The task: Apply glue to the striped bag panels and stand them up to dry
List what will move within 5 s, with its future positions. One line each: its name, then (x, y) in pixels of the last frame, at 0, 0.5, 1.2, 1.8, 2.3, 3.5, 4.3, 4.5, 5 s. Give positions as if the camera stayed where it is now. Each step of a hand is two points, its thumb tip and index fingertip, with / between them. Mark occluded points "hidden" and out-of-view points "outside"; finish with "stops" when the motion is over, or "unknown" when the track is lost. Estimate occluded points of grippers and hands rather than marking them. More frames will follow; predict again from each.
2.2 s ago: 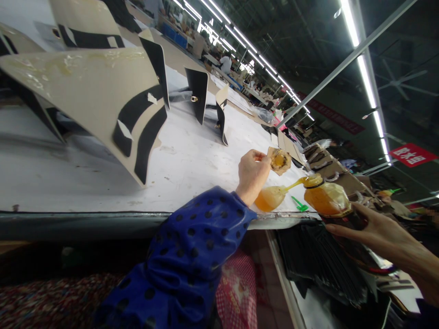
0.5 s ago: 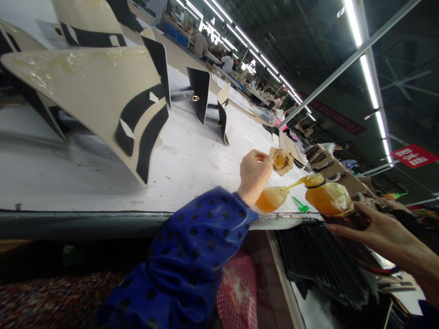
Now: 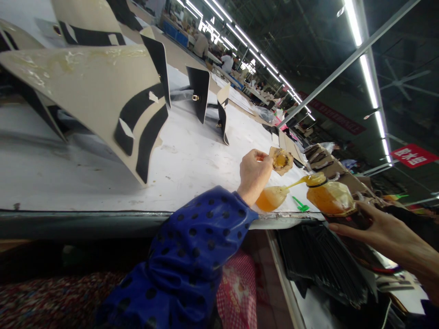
right hand: (327, 220)/(336, 206) (329, 221)/(340, 206) (330, 221)/(340, 205) (328, 221)/(339, 205) (329, 220)/(339, 204) (329, 219)/(341, 207) (332, 221)/(345, 208) (330, 220)/(343, 206) (328, 221)/(343, 210)

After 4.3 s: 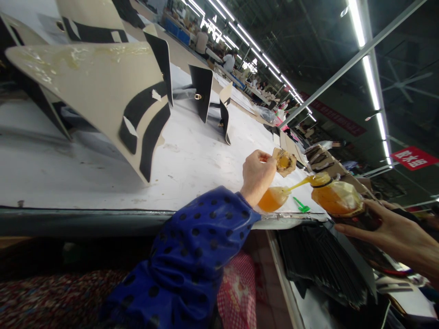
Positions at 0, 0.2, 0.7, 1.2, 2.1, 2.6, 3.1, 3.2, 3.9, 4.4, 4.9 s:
large glue jar with dark label: (350, 209) (349, 209) (348, 209) (346, 212) (340, 215) (338, 216) (333, 224) (331, 224) (330, 224) (322, 228) (312, 233)
right hand: (334, 222)/(346, 210) (331, 222)/(345, 208) (330, 222)/(344, 211) (329, 224)/(342, 211) (325, 224)/(338, 213) (324, 225)/(337, 213) (316, 223)/(321, 209) (314, 222)/(320, 208) (314, 221)/(319, 212) (308, 223)/(312, 214) (299, 229)/(302, 219)

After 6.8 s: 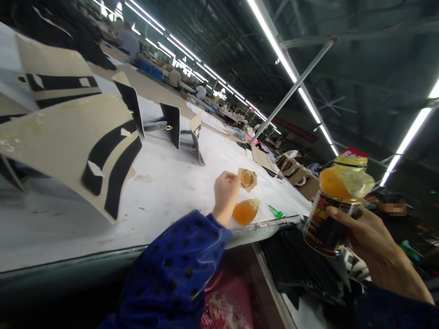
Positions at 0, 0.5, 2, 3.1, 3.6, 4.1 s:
large glue jar with dark label: (338, 206) (292, 260) (288, 267) outside outside outside
small cardboard lid: (248, 179) (271, 188) (303, 221) outside outside outside
left hand: (240, 176)/(238, 180) (257, 186)/(261, 189) (299, 235)/(308, 228) outside outside outside
right hand: (324, 204)/(322, 200) (290, 265)/(276, 240) (279, 269)/(273, 250) unknown

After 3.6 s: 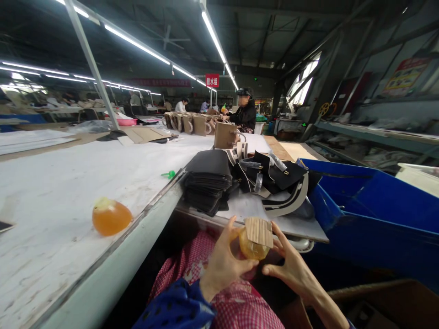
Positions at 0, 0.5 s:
large glue jar with dark label: (254, 247) (261, 254)
small cardboard lid: (259, 231) (276, 247)
left hand: (260, 259)/(239, 215) (268, 276)/(252, 220)
right hand: (260, 263)/(270, 219) (265, 269)/(263, 247)

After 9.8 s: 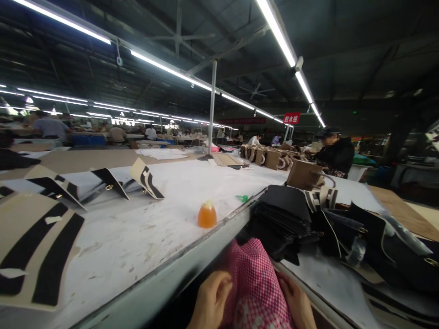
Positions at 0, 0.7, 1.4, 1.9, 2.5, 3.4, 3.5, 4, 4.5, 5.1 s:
round glue squeeze bottle: (207, 216) (209, 212) (212, 218) (234, 249) (239, 259) (232, 258) (232, 259) (240, 252) (250, 266) (234, 253)
green nozzle cap: (243, 198) (241, 197) (244, 201) (246, 213) (251, 227) (240, 224) (244, 223) (255, 221) (265, 230) (254, 222)
left hand: (226, 280)/(229, 286) (218, 218)/(199, 205) (220, 224)/(210, 211) (246, 268)/(238, 238) (256, 290)/(245, 248) (247, 289)/(245, 247) (244, 283)/(242, 244) (228, 242)/(248, 241) (231, 246)/(264, 257) (248, 257)/(233, 243)
right hand: (277, 267)/(275, 269) (238, 194)/(241, 190) (242, 202)/(238, 204) (246, 223)/(241, 214) (250, 235)/(241, 228) (256, 278)/(233, 233) (251, 279)/(234, 231) (267, 235)/(250, 214) (265, 235)/(254, 232) (246, 228)/(248, 235)

